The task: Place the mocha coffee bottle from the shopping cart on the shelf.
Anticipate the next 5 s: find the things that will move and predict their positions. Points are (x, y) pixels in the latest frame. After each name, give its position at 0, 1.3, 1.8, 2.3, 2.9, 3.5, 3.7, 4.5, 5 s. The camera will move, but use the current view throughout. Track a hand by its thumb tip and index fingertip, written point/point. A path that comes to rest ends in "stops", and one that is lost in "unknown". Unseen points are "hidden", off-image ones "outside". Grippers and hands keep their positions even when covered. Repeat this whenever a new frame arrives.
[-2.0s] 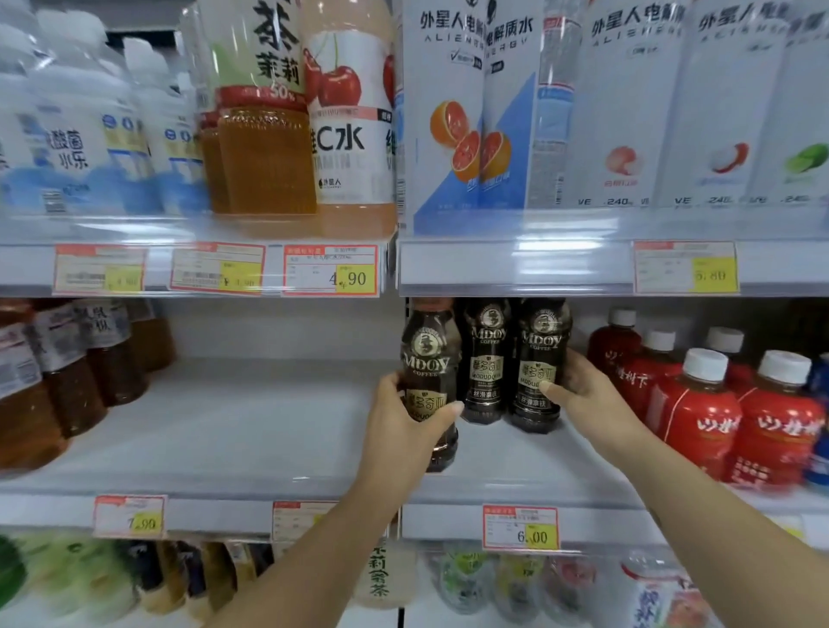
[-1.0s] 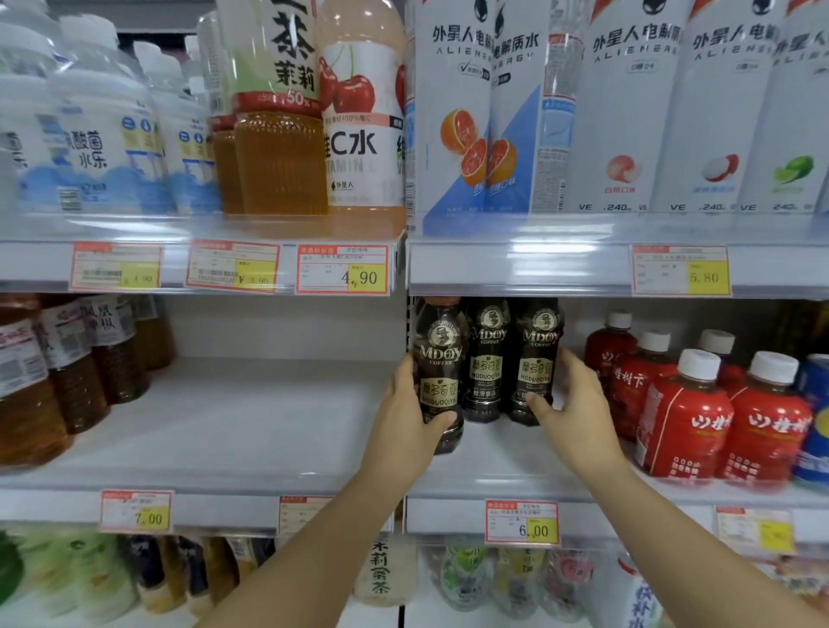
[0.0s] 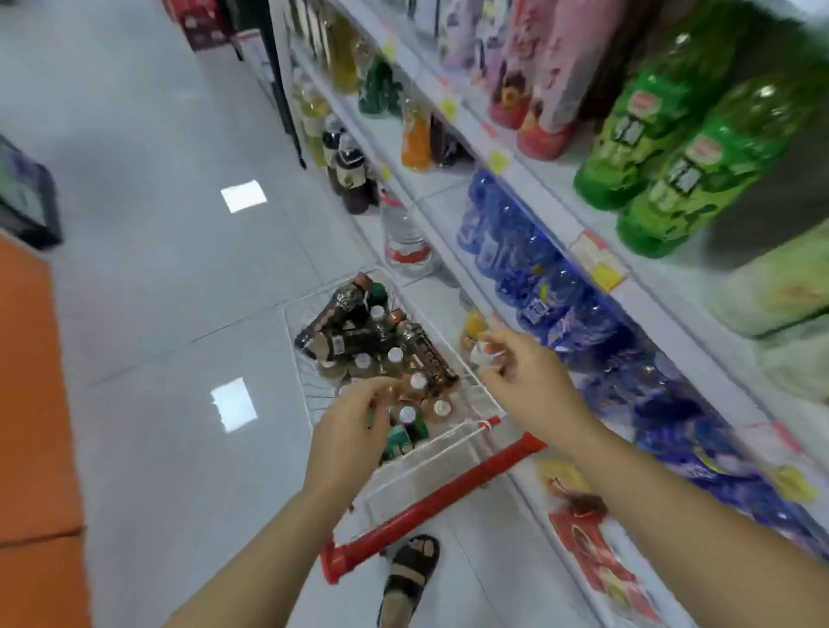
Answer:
dark mocha coffee bottle with brown cap: (424, 352) (411, 345) (450, 387) hidden hidden hidden hidden hidden hidden
dark mocha coffee bottle with brown cap: (352, 342) (350, 361) (387, 352) hidden hidden hidden hidden hidden hidden
left hand: (384, 397)/(398, 381) (355, 380)/(329, 373) (386, 390)/(358, 370) unknown
right hand: (484, 369)/(475, 340) (422, 371)/(421, 336) (444, 385)/(456, 353) unknown

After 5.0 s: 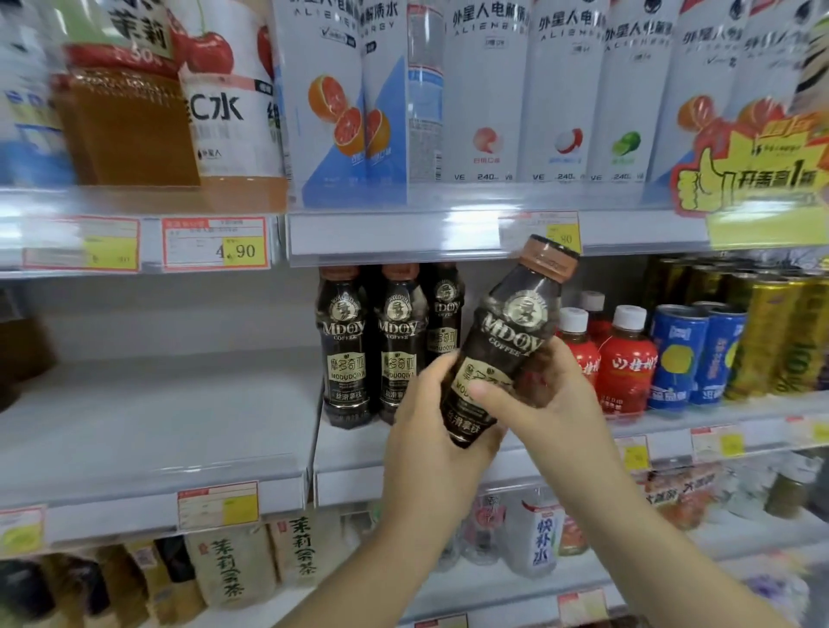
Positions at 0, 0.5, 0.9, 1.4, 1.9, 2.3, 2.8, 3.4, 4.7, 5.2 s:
dark mocha coffee bottle with brown cap: (508, 343) (475, 348) (456, 343) (457, 333) stops
dark mocha coffee bottle with brown cap: outside outside outside outside outside outside outside outside outside (10, 607)
left hand: (505, 420)/(471, 346) (395, 379)/(336, 308) (410, 378)/(332, 304) (368, 390)/(313, 321) (351, 391)/(323, 319) (155, 487)/(155, 439) outside outside outside outside
right hand: (467, 385)/(495, 330) (457, 376)/(483, 315) (446, 355)/(461, 299) (397, 346)/(393, 268) (403, 344)/(375, 282) (216, 474)/(203, 464) outside outside outside outside/(4, 565)

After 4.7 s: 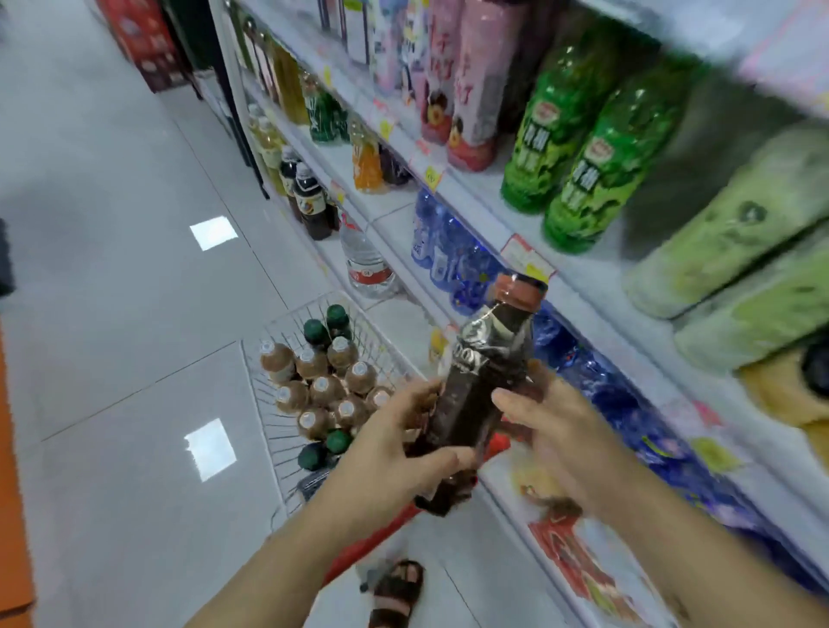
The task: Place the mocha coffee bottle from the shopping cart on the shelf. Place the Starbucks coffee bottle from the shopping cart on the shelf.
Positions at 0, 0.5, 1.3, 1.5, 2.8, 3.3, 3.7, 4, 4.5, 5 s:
green-capped Starbucks coffee bottle: (315, 484) (315, 484) hidden hidden hidden hidden (350, 459) (365, 461) (382, 418) (401, 368)

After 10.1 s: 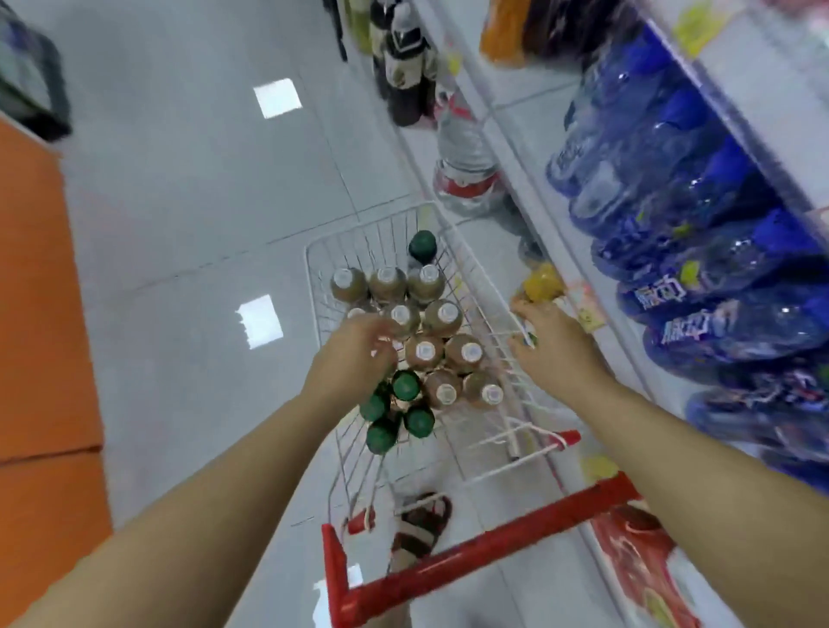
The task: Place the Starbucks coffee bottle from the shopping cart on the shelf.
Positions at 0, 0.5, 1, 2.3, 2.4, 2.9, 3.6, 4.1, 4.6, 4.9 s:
green-capped Starbucks coffee bottle: (422, 250) (429, 244) (461, 244) hidden hidden hidden hidden hidden hidden hidden
left hand: (387, 337)/(397, 325) (425, 247)/(430, 224) (462, 250)/(463, 206) unknown
right hand: (512, 334)/(505, 308) (521, 327)/(509, 310) (466, 317)/(481, 255) unknown

